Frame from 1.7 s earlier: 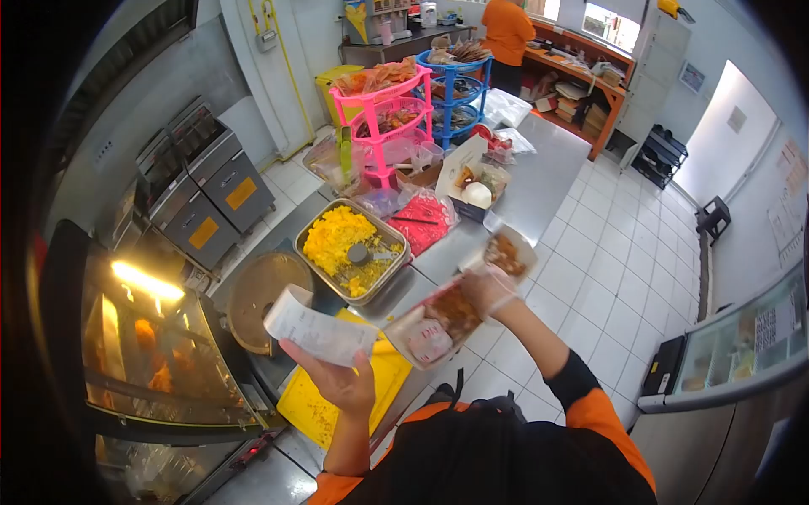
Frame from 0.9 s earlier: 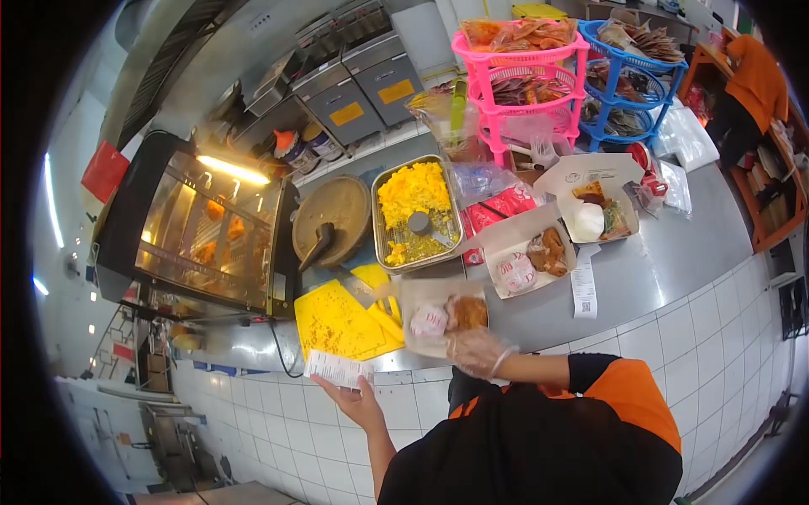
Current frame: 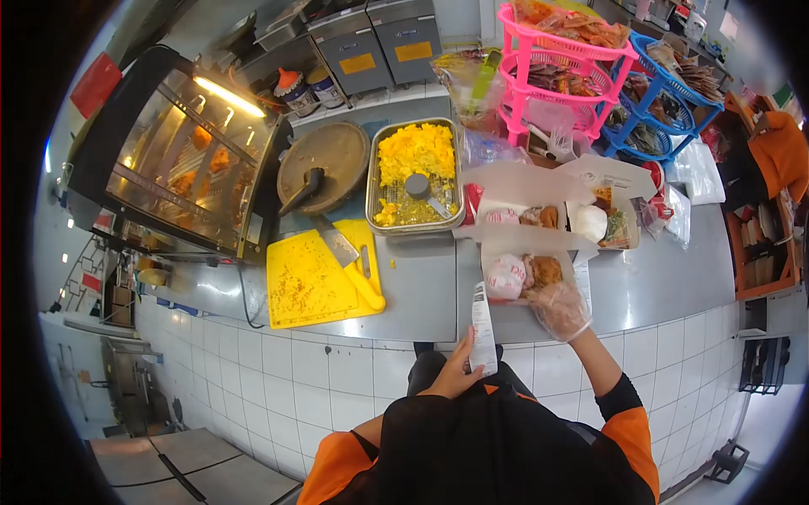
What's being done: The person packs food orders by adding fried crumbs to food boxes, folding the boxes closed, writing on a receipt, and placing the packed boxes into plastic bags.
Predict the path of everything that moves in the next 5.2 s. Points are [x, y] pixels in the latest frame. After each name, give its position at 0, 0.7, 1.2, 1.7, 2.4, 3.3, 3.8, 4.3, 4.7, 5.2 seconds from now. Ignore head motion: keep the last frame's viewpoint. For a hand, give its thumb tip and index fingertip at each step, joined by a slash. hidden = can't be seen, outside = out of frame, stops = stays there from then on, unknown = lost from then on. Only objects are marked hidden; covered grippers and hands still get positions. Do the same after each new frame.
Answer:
white paper receipt: [482, 331] [505, 338] [476, 350] [522, 323] [510, 329] stops
red cardboard meal box: [525, 271] [524, 271] [529, 269] [503, 277] [471, 258] [372, 222] stops
grey measuring scoop: [418, 187] [418, 187] [418, 187] [418, 187] [418, 187] [408, 144] [395, 209] [384, 213] [420, 190] [402, 207]
left hand: [483, 368]/[471, 327] [494, 360]/[493, 318] [471, 379]/[478, 359] [520, 341]/[527, 315] [450, 322]/[458, 316] [403, 228]/[360, 193] stops
right hand: [538, 306]/[536, 301] [532, 299]/[531, 292] [535, 299]/[534, 294] [526, 302]/[519, 295] [489, 295]/[487, 281] [411, 152]/[412, 129] [390, 220]/[393, 198] [377, 224]/[375, 209] [402, 194]/[418, 183] [396, 218]/[393, 206]

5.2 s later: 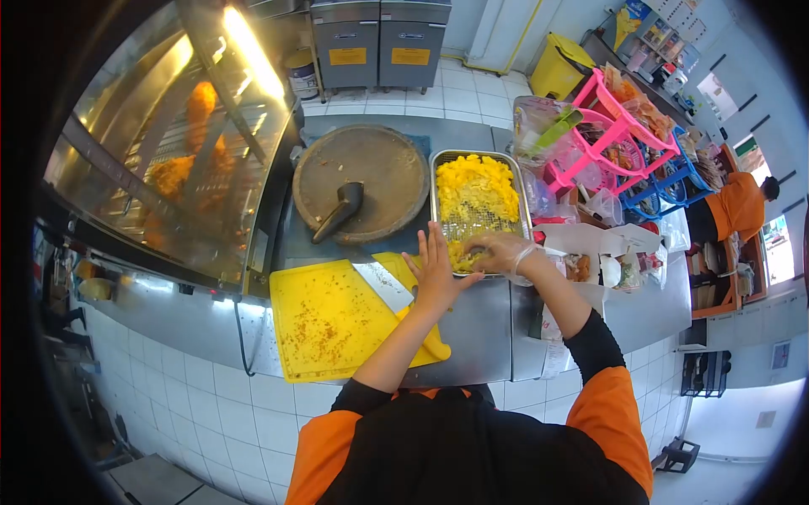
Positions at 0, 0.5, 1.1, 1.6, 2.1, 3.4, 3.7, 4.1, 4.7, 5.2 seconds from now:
grey measuring scoop: [477, 251] [595, 278] [613, 249] [505, 178] [480, 220] [463, 252] [472, 245] [473, 222] [460, 251] [485, 226]
right hand: [476, 265]/[469, 250] [591, 280]/[591, 271] [610, 264]/[618, 233] [510, 186]/[509, 162] [485, 227]/[480, 209] [452, 270]/[451, 243] [461, 252]/[460, 228] [475, 236]/[465, 210] [451, 266]/[452, 246] [475, 233]/[476, 222]

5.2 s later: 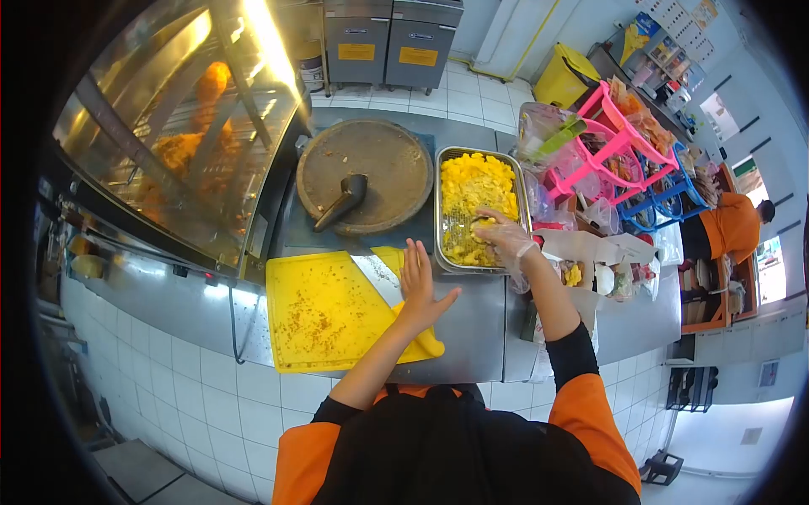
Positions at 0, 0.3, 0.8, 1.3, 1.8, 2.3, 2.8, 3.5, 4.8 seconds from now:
grey measuring scoop: [484, 227] [456, 256] [464, 255] [587, 329] [594, 334] [460, 220] stops
left hand: [459, 291]/[418, 243] [456, 298]/[437, 250] [451, 301]/[440, 253] [409, 318]/[390, 279] [421, 308]/[410, 268] [447, 313]/[437, 279] [554, 336]/[560, 315] [663, 169]/[666, 152] [635, 276]/[645, 247]
right hand: [476, 231]/[477, 221] [460, 270]/[454, 247] [469, 277]/[460, 256] [593, 336]/[594, 318] [591, 340]/[617, 321] [495, 293]/[488, 272] [658, 223]/[657, 216] [650, 212]/[651, 202] [661, 218]/[661, 214]

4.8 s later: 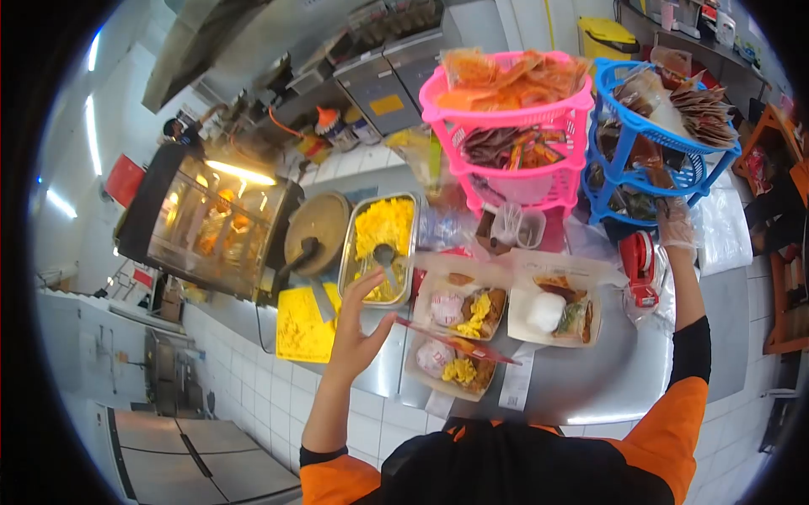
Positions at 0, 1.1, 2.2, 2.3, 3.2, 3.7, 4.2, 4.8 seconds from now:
clear packet of orange crumbs: hidden hidden hidden hidden [530, 81] [544, 79] [530, 90] [511, 148]
left hand: [392, 315]/[382, 279] [394, 408]/[382, 393] [398, 397]/[392, 382] [395, 397]/[387, 383] [399, 389]/[394, 378] [402, 389]/[398, 378] [399, 395]/[397, 386] [393, 395]/[394, 388]
right hand: [660, 201]/[665, 192] [484, 115]/[462, 86] [477, 61]/[470, 61] [474, 45]/[468, 40] [533, 73]/[516, 60] [553, 73]/[529, 64] [535, 75]/[535, 70] [506, 136]/[506, 124]

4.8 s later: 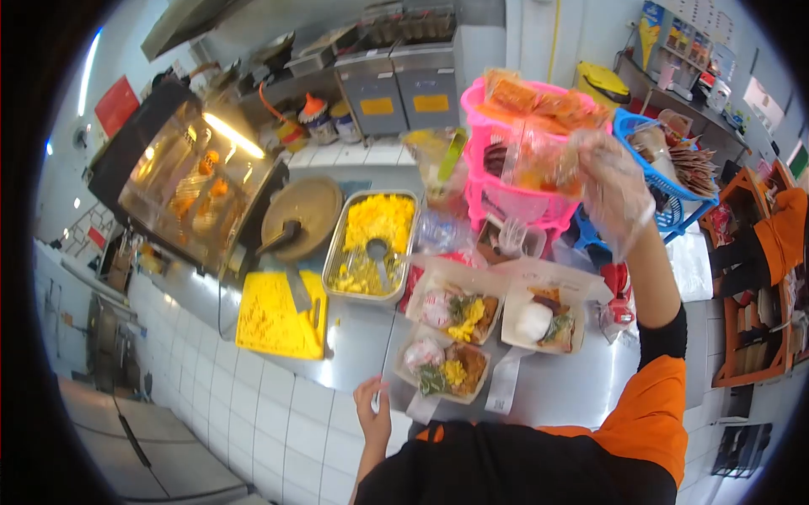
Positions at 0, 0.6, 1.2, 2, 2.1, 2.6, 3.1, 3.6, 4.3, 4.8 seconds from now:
white paper receipt: [503, 384] [503, 384] [503, 384] [503, 384] [503, 384] [513, 366] [518, 363] hidden hidden [560, 372]
black pen: hidden hidden hidden hidden hidden hidden hidden [462, 255] [483, 250] [587, 342]
clear packet of orange crumbs: [546, 167] [451, 362] stops
left hand: [385, 394]/[387, 386] [367, 417]/[369, 410] [369, 463]/[308, 450] [232, 350]/[219, 321] [253, 276]/[253, 261] [514, 406]/[527, 386] [516, 393]/[530, 371] [521, 384]/[526, 372] [526, 388]/[528, 371] [566, 402]/[574, 394]
right hand: [582, 155]/[581, 146] [459, 398]/[444, 389] [251, 388]/[295, 338] outside outside [570, 484]/[564, 467] [574, 289]/[562, 268] [529, 315]/[529, 310] [507, 273]/[495, 263] [576, 353]/[580, 346]

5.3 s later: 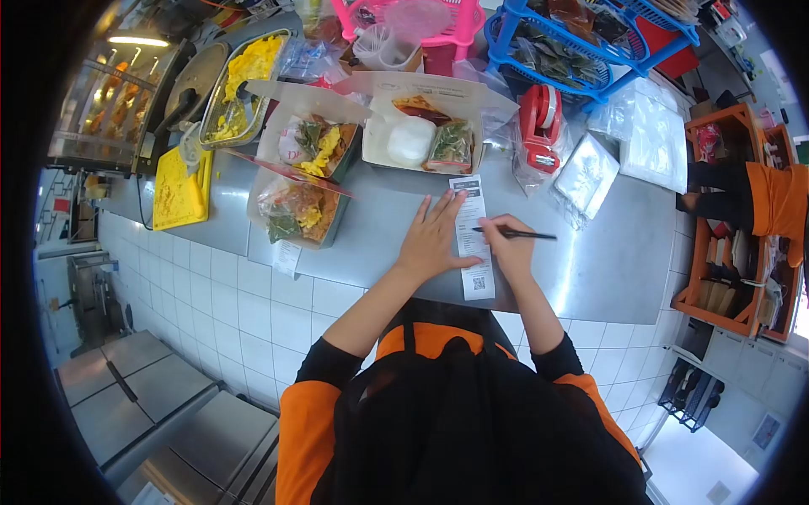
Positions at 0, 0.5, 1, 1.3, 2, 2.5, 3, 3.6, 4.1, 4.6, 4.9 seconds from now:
orange Mang Katsu box: [422, 134] [422, 134] [422, 134] [422, 134] [422, 134] [476, 219] [475, 256] [474, 268] [479, 295] [470, 273] [480, 279]
white paper receipt: [473, 237] [473, 237] [473, 237] [473, 237] [473, 237] [412, 254] [415, 172] [413, 179] stops
black pen: [514, 234] [499, 229] [499, 233] [498, 237] [407, 150] stops
right hand: [484, 220]/[484, 228] [467, 224]/[473, 229] [471, 226]/[476, 229] [473, 229]/[478, 232] [473, 186]/[477, 182] [525, 262]/[527, 258] [535, 260]/[536, 245] [509, 243]/[506, 228] [558, 263]/[569, 239] [499, 272]/[528, 233] [552, 267]/[547, 239]

